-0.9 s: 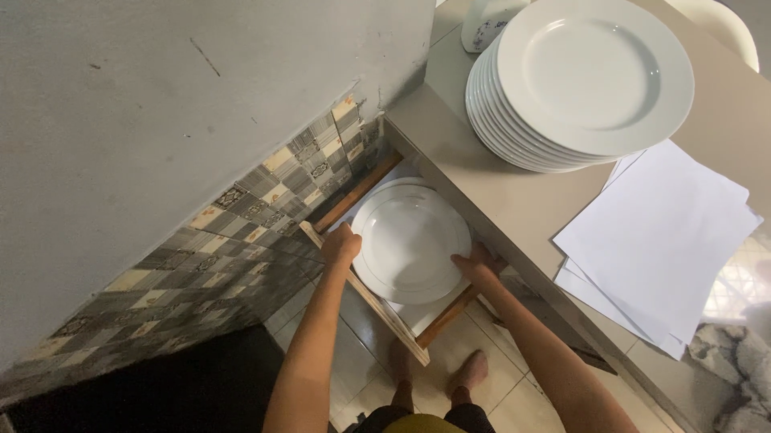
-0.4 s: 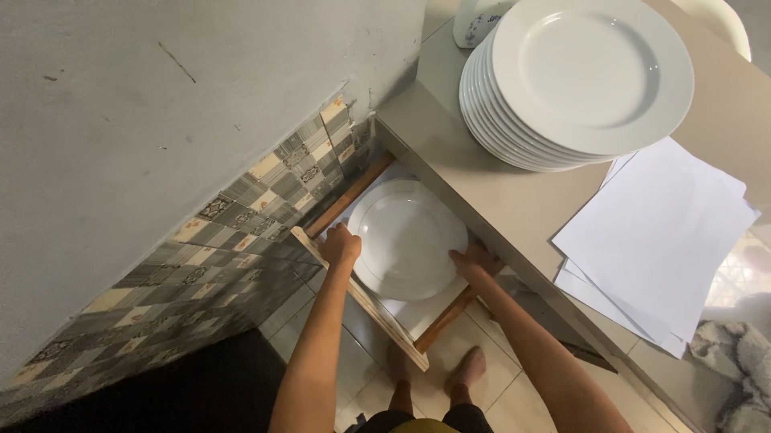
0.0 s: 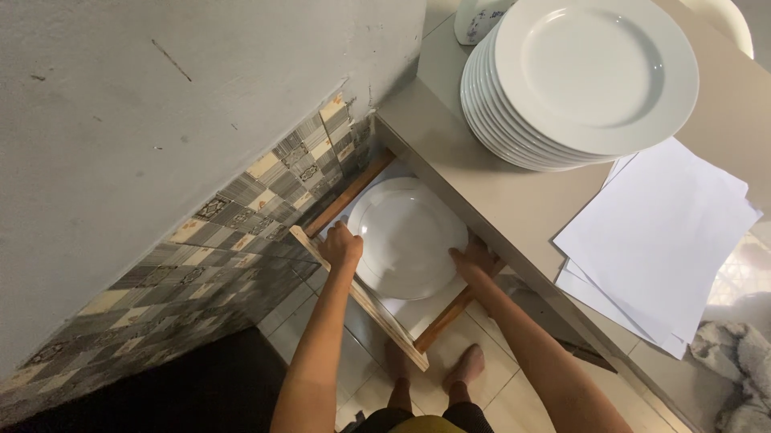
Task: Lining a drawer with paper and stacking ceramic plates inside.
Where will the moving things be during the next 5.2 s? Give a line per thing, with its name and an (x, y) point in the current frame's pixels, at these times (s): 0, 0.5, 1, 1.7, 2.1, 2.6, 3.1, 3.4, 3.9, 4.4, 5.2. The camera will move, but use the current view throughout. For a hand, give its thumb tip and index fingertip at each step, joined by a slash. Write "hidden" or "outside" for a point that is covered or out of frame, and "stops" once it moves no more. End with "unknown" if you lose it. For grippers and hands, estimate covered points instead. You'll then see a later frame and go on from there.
white ceramic plate: (596, 72) (596, 72) (596, 72) (596, 72) (596, 72) (604, 75) (612, 79) (605, 86) (436, 204) (378, 274) (403, 252)
left hand: (352, 238)/(344, 232) (349, 236)/(346, 231) (366, 240)/(352, 227) (453, 200)/(455, 195) (519, 120)/(504, 110) (527, 92)/(499, 91) (540, 111)/(508, 104) (513, 105)/(485, 108) (344, 208)/(329, 212) (309, 266)/(297, 270) (345, 244)/(339, 248)
right hand: (446, 245)/(471, 238) (448, 245)/(475, 241) (450, 255)/(470, 244) (577, 201)/(575, 194) (700, 115)/(713, 103) (683, 72)/(704, 60) (681, 72)/(718, 61) (689, 77)/(728, 64) (517, 202)/(542, 187) (433, 277)/(458, 263) (441, 261)/(462, 253)

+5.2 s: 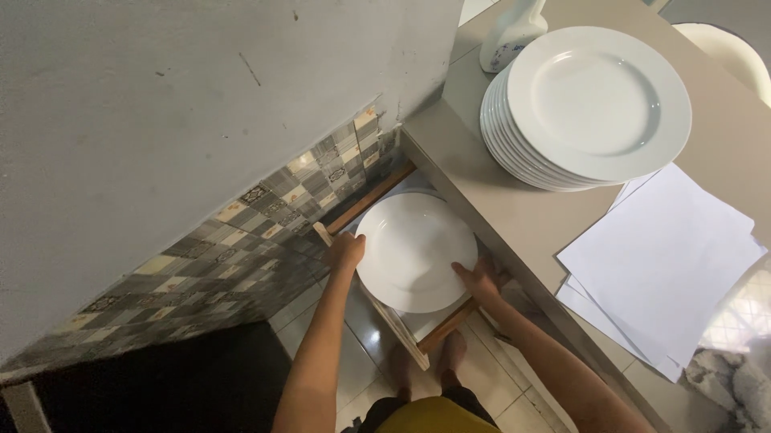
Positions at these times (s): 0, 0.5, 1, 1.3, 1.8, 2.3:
left hand: (363, 237)/(357, 242) (371, 231)/(363, 243) (374, 232)/(365, 240) (375, 237)/(364, 239) (379, 244)/(365, 241) (360, 257)/(334, 247)
right hand: (450, 264)/(472, 259) (492, 254)/(486, 252) (457, 253)/(491, 243) (459, 265)/(475, 261) (455, 266)/(475, 266) (410, 303)/(419, 295)

